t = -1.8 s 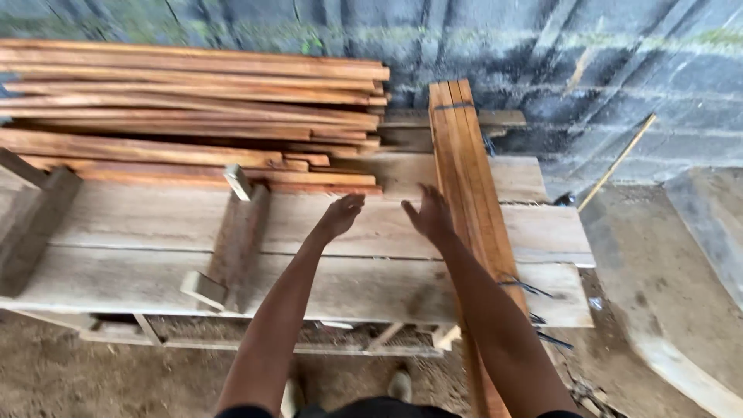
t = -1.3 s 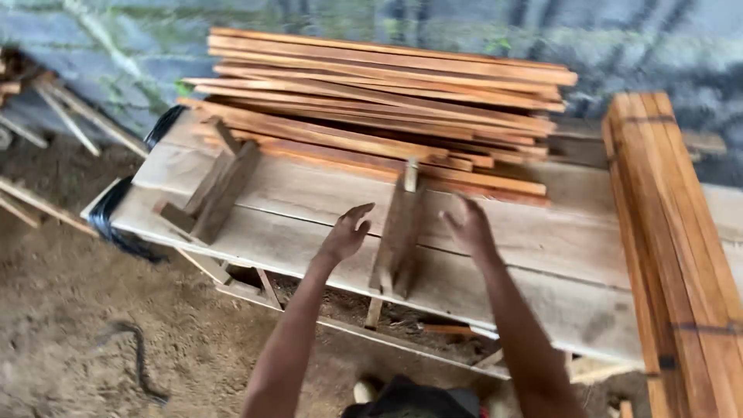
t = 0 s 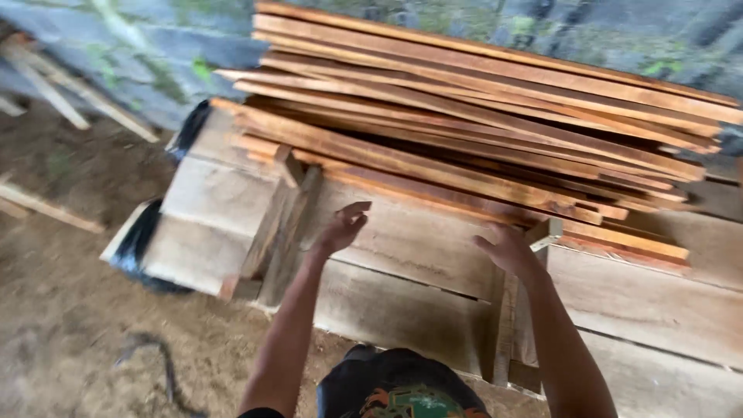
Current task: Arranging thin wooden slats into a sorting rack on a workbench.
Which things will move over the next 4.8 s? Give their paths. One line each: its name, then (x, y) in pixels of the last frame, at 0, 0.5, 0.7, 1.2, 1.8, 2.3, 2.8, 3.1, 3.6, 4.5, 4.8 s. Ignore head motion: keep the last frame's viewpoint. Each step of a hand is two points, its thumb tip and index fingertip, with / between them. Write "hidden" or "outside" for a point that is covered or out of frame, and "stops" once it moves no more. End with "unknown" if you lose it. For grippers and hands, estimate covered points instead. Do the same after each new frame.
thin wooden slat: hidden hidden hidden hidden hidden hidden (424, 88) (424, 88) (426, 132) (425, 158) (396, 164)
pile of loose wooden slats: (470, 128) (470, 128) (429, 127) (426, 127) (433, 132) (434, 136) (431, 140) (433, 144) (436, 130) stops
left hand: (365, 219)/(371, 207) (355, 197)/(365, 150) (362, 193)/(369, 149) (343, 59)/(341, 37) (386, 82)/(379, 38) (389, 72)/(377, 61) (379, 78)/(376, 53) (379, 88)/(377, 66) (362, 132)/(360, 107) (360, 158)/(352, 152) (336, 165)/(331, 148)
right hand: (473, 239)/(482, 228) (452, 225)/(465, 174) (452, 221)/(463, 165) (455, 201)/(475, 151) (490, 106)/(516, 72) (497, 86)/(512, 99) (492, 92)/(510, 76) (488, 104)/(503, 101) (465, 151)/(486, 129) (483, 192)/(498, 182) (472, 193)/(496, 180)

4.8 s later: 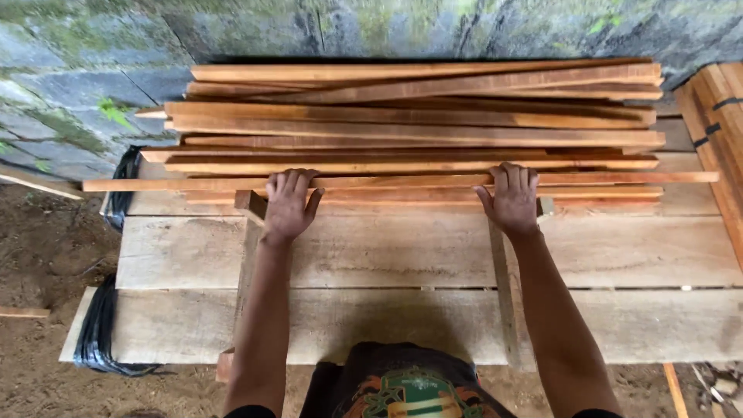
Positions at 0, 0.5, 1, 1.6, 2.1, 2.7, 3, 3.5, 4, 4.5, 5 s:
thin wooden slat: (401, 181) (393, 236) (399, 233) (399, 236) (400, 237) (398, 237) (398, 233) (401, 239) stops
left hand: (324, 191)/(314, 174) (326, 248)/(312, 236) (333, 242)/(319, 224) (331, 230)/(321, 220) (332, 230)/(322, 219) (328, 226)/(321, 222) (328, 220)/(319, 215) (332, 218)/(321, 211) (331, 218)/(319, 206) stops
right hand: (472, 186)/(491, 167) (459, 243)/(475, 229) (447, 244)/(459, 228) (453, 228)/(460, 224) (454, 230)/(460, 227) (456, 233)/(457, 225) (454, 225)/(459, 217) (450, 228)/(460, 230) (456, 218)/(467, 227) (464, 222)/(470, 225) (458, 218)/(464, 224)

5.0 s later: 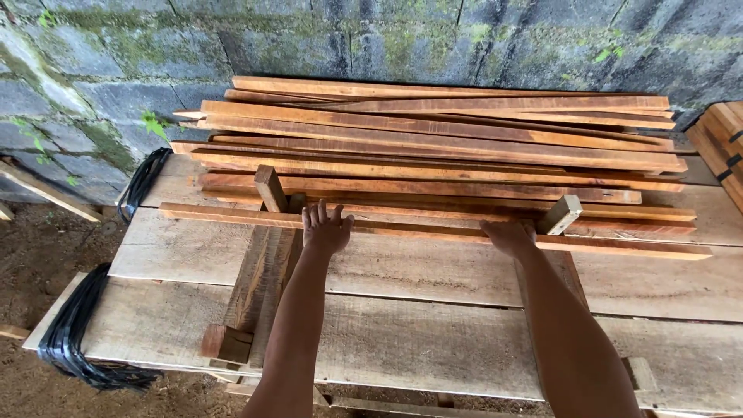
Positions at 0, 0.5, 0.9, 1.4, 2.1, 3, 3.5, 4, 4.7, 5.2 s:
thin wooden slat: (425, 231) (428, 231) (427, 231) (428, 227) (420, 240) (413, 237) (410, 238) (403, 248) stops
left hand: (350, 217)/(339, 208) (352, 217)/(340, 208) (352, 217)/(339, 207) (351, 214)/(335, 200) (337, 238)/(334, 224) (340, 232)/(335, 223) (336, 234)/(332, 222) (330, 245)/(327, 234) stops
right hand: (482, 220)/(487, 236) (478, 225)/(484, 232) (475, 224)/(483, 232) (476, 227)/(487, 223) (483, 250)/(491, 232) (474, 245)/(482, 228) (466, 245)/(476, 231) (462, 254)/(471, 242) (462, 257)/(470, 244) (465, 258)/(473, 249)

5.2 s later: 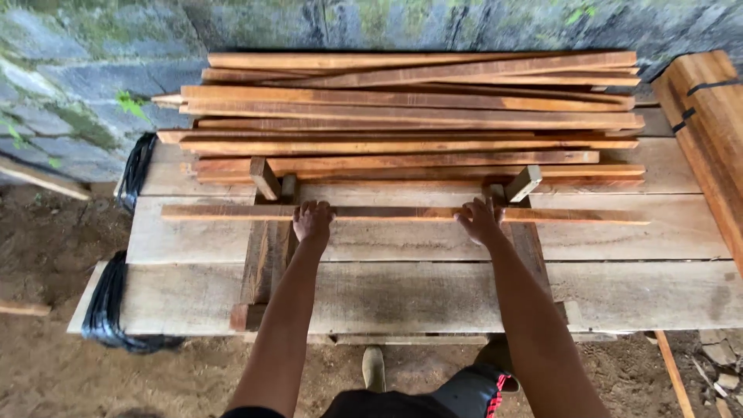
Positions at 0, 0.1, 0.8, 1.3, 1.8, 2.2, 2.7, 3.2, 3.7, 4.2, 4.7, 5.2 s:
thin wooden slat: (404, 214) (403, 212) (404, 214) (407, 211) (405, 219) (406, 225) (410, 231) (403, 244) (403, 238) (402, 248) stops
left hand: (331, 216)/(328, 207) (331, 215)/(327, 206) (332, 216)/(330, 208) (333, 216)/(327, 207) (328, 216)/(326, 213) (326, 225)/(323, 226) (324, 235)/(326, 226) (321, 253)/(321, 250) (325, 236)/(319, 233) (316, 250)/(316, 244) (322, 249)/(324, 241) (324, 252)/(321, 248)
right hand: (455, 218)/(462, 208) (454, 215)/(463, 204) (454, 217)/(461, 208) (457, 217)/(467, 202) (468, 218)/(470, 212) (467, 228)/(468, 222) (469, 233)/(468, 219) (463, 246)/(467, 241) (465, 241)/(466, 236) (469, 251)/(471, 244) stops

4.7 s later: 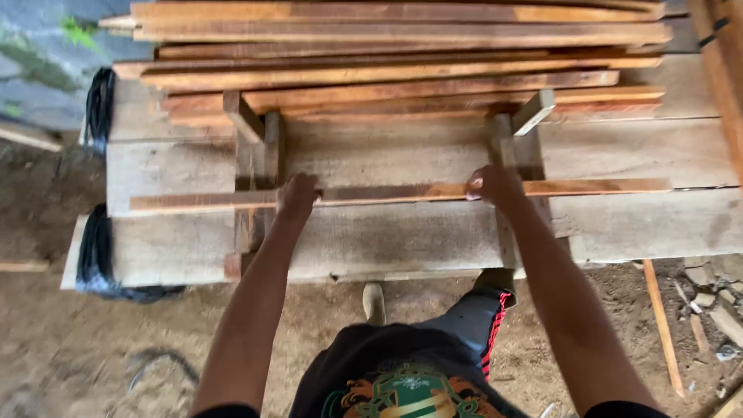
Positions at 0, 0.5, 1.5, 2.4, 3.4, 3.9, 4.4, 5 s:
thin wooden slat: (399, 194) (399, 192) (401, 197) (398, 198) (399, 213) (400, 222) (399, 217) (401, 226)
left hand: (317, 195)/(319, 187) (320, 198)/(316, 194) (335, 177)/(322, 183) (340, 178)/(325, 193) (328, 202)/(319, 215) (334, 216)/(332, 210) (335, 214)/(332, 203) (340, 229)/(333, 216)
right hand: (467, 195)/(469, 185) (469, 193)/(471, 183) (454, 162)/(467, 167) (446, 173)/(459, 189) (453, 195)/(463, 207) (455, 207)/(457, 203) (454, 209)/(457, 195) (456, 225)/(459, 205)

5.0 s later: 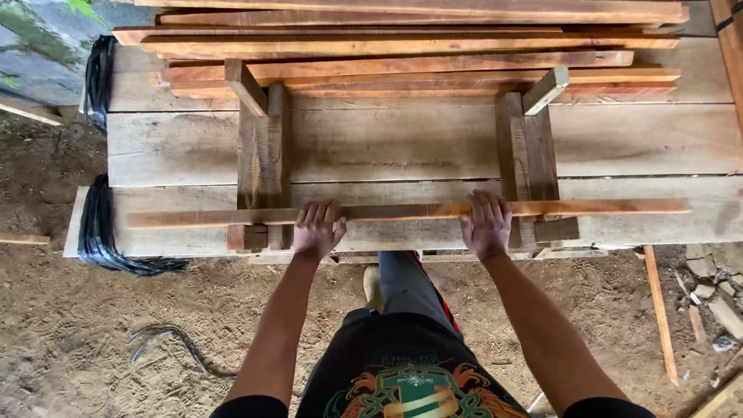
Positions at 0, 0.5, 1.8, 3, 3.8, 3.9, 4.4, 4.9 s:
thin reddish wooden slat: (398, 66) (398, 66) (398, 66) (398, 66) (402, 59) (401, 62) (395, 46) (405, 120)
left hand: (344, 215)/(336, 201) (348, 219)/(338, 201) (394, 240)/(388, 217) (302, 198)/(293, 207) (320, 79)/(310, 55) (321, 81)/(311, 59) (316, 61)/(307, 35) (315, 138)/(308, 120)
right hand: (463, 213)/(467, 193) (461, 215)/(469, 194) (398, 247)/(397, 227) (486, 185)/(503, 189) (471, 67)/(479, 42) (467, 71)/(473, 48) (488, 51)/(496, 27) (477, 126)/(487, 107)

